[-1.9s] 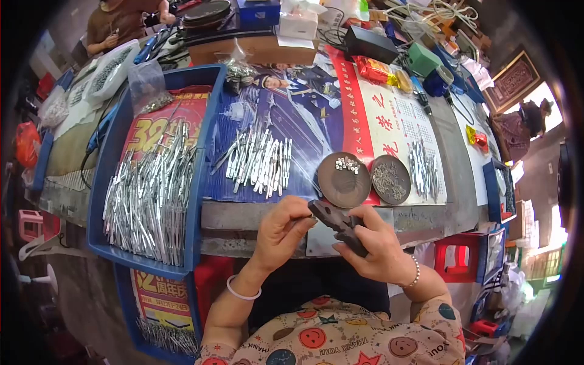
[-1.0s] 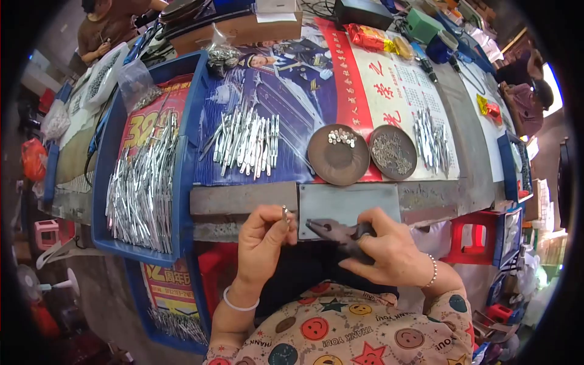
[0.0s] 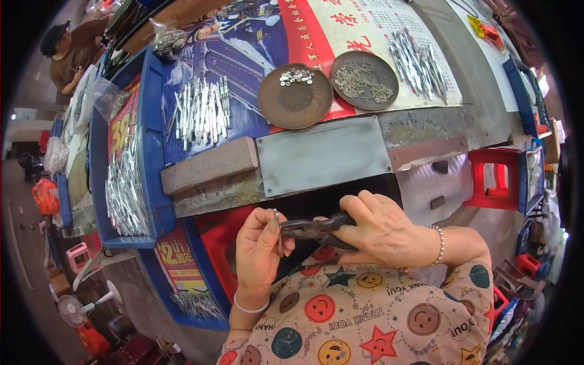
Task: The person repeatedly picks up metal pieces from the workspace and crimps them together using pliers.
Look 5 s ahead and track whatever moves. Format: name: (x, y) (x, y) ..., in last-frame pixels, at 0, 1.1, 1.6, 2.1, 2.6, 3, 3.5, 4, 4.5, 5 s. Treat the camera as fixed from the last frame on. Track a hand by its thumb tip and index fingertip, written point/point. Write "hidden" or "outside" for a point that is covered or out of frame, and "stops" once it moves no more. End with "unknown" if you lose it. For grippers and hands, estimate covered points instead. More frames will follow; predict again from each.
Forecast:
dark metal pliers: (319, 229) (316, 232) (313, 236) (312, 235) (311, 237) (312, 239) (322, 240) (318, 229) (291, 237) (281, 246)
slim silver metal piece: (278, 228) (278, 225) (269, 218) (276, 223) (273, 223) (274, 226) (253, 233) (234, 255) (193, 285) hidden
left hand: (271, 221)/(277, 222) (273, 222)/(277, 225) (263, 218)/(268, 224) (270, 222)/(274, 229) (266, 223)/(271, 228) (269, 226)/(272, 232) (250, 238)/(253, 238) (227, 261)/(242, 248) (189, 283)/(187, 277) (199, 311)/(195, 308)
right hand: (349, 260)/(338, 231) (340, 258)/(338, 238) (333, 268)/(329, 244) (335, 261)/(337, 241) (335, 261)/(335, 243) (334, 261)/(336, 246) (339, 268)/(325, 258) (332, 250)/(329, 243) (304, 256)/(301, 252) (298, 262)/(295, 258)

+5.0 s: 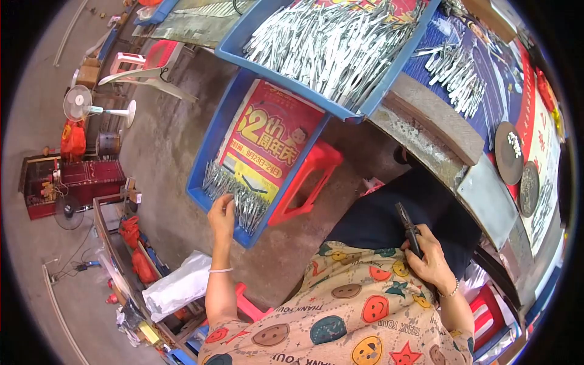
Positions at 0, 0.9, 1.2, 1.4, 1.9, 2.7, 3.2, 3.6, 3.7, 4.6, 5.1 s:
dark metal pliers: (409, 229) (431, 247) (439, 236) (436, 238) (441, 243) (508, 178) (507, 172) (474, 236) (466, 245) (463, 260) (458, 256)
slim silver metal piece: hidden hidden hidden hidden (502, 71) (491, 146) (491, 151) (475, 190) (470, 204) (474, 239) (470, 231)
left hand: (230, 203)/(228, 196) (473, 65)/(474, 59) (447, 44)/(436, 39) (450, 43)/(440, 40) (504, 42)/(499, 43) (487, 149)/(492, 142) (489, 149)/(491, 143) (471, 187)/(475, 190) (467, 199)/(467, 205) (474, 239)/(469, 242) (470, 231)/(464, 234)
right hand: (412, 253)/(408, 247) (427, 268)/(425, 258) (436, 259)/(434, 248) (435, 262)/(432, 251) (432, 264)/(432, 250) (496, 202)/(507, 197) (504, 201)/(514, 191) (460, 268)/(475, 253) (456, 276)/(470, 261) (461, 285)/(468, 272) (447, 291)/(460, 274)

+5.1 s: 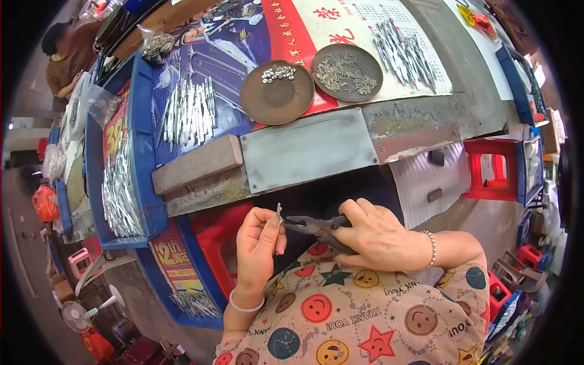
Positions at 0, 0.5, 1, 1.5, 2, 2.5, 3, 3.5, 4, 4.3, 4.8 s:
dark metal pliers: (318, 227) (316, 228) (314, 229) (312, 229) (311, 247) (308, 241) (278, 259) (270, 265) (311, 237) (305, 236) (294, 244)
slim silver metal piece: (278, 215) (281, 216) (275, 214) (277, 217) (253, 219) hidden hidden hidden hidden hidden hidden
left hand: (274, 218)/(278, 222) (277, 218)/(279, 222) (271, 218)/(275, 223) (271, 220)/(274, 226) (251, 226)/(250, 221) (173, 291)/(176, 290) (196, 308)/(196, 307) (178, 273)/(174, 268) (161, 113)/(163, 111) (160, 115)/(161, 110) (158, 109)/(154, 107)
right hand: (343, 260)/(340, 236) (345, 255)/(342, 236) (339, 256)/(337, 236) (342, 253)/(339, 237) (334, 286)/(315, 268) (323, 265)/(313, 257) (291, 281)/(287, 271) (284, 288)/(287, 271) (321, 262)/(315, 251) (320, 259)/(319, 246) (307, 268)/(310, 254)

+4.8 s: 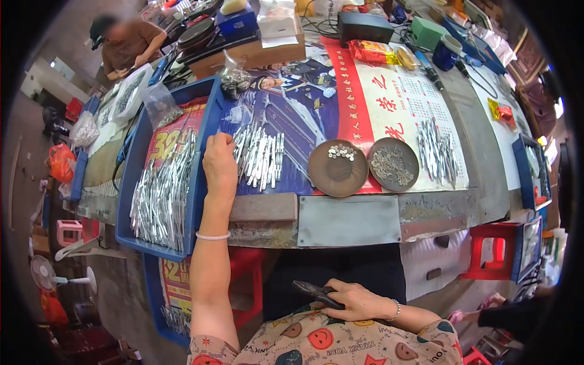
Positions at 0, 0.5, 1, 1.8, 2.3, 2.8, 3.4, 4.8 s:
dark metal pliers: (318, 294) (326, 255) (307, 223) (317, 215) (324, 250) (338, 272) (341, 271) (333, 278)
slim silver metal piece: hidden (245, 196) (248, 197) (268, 206) (269, 226) (308, 258) (318, 257) (308, 258)
left hand: (231, 144)/(227, 140) (242, 201)/(246, 184) (246, 207)/(253, 192) (267, 209)/(266, 202) (259, 222)/(271, 224) (300, 255)/(308, 261) (314, 256)/(316, 260) (304, 257)/(307, 263)
right hand: (326, 314)/(329, 304) (322, 281)/(319, 268) (301, 253)/(307, 240) (307, 240)/(312, 222) (327, 278)/(336, 260) (354, 301)/(357, 280) (359, 297)/(358, 277) (347, 306)/(349, 286)

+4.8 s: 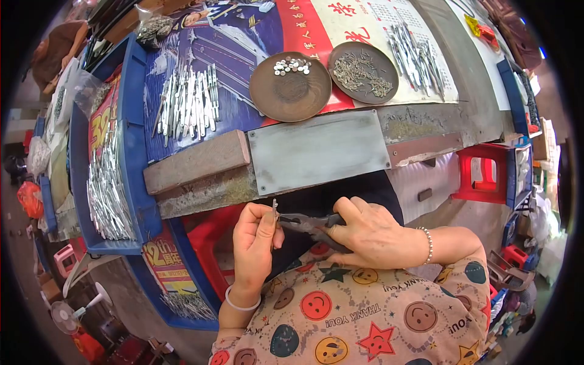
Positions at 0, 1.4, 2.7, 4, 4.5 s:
dark metal pliers: (314, 226) (283, 259) (319, 234) (250, 152) (307, 227)
slim silver metal piece: hidden hidden hidden (189, 155) (246, 222)
left hand: (268, 211)/(274, 217) (183, 308)/(184, 309) (153, 111)/(149, 95) (188, 162)/(189, 155) (235, 218)/(248, 221)
right hand: (338, 259)/(336, 234) (303, 280)/(292, 271) (331, 258)/(319, 244) (261, 196)/(275, 178) (328, 261)/(328, 234)

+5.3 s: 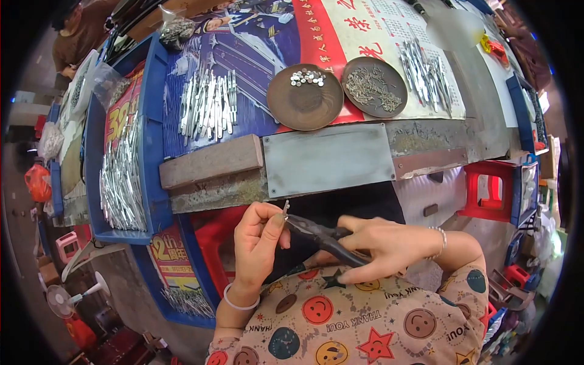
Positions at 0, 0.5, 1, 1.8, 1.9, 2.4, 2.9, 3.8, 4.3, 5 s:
dark metal pliers: (322, 237) (316, 228) (312, 235) (293, 259) (288, 260) (314, 253) (333, 235) (325, 224) (297, 170) (299, 200)
slim silver metal piece: hidden hidden hidden hidden hidden hidden hidden (210, 147) (231, 152) (224, 182)
left hand: (278, 216)/(282, 218) (272, 218)/(276, 222) (270, 222)/(273, 225) (194, 306)/(194, 306) (195, 309)/(194, 308) (174, 149)/(175, 136) (173, 99)/(172, 96) (203, 145)/(210, 131) (229, 157)/(228, 149) (218, 183)/(226, 184)
right hand: (348, 282)/(348, 258) (339, 259)/(339, 238) (338, 263)/(340, 248) (313, 280)/(303, 270) (307, 282)/(298, 272) (326, 283)/(317, 271) (343, 262)/(335, 252) (325, 252)/(319, 235) (287, 203)/(283, 180) (308, 235)/(324, 216)

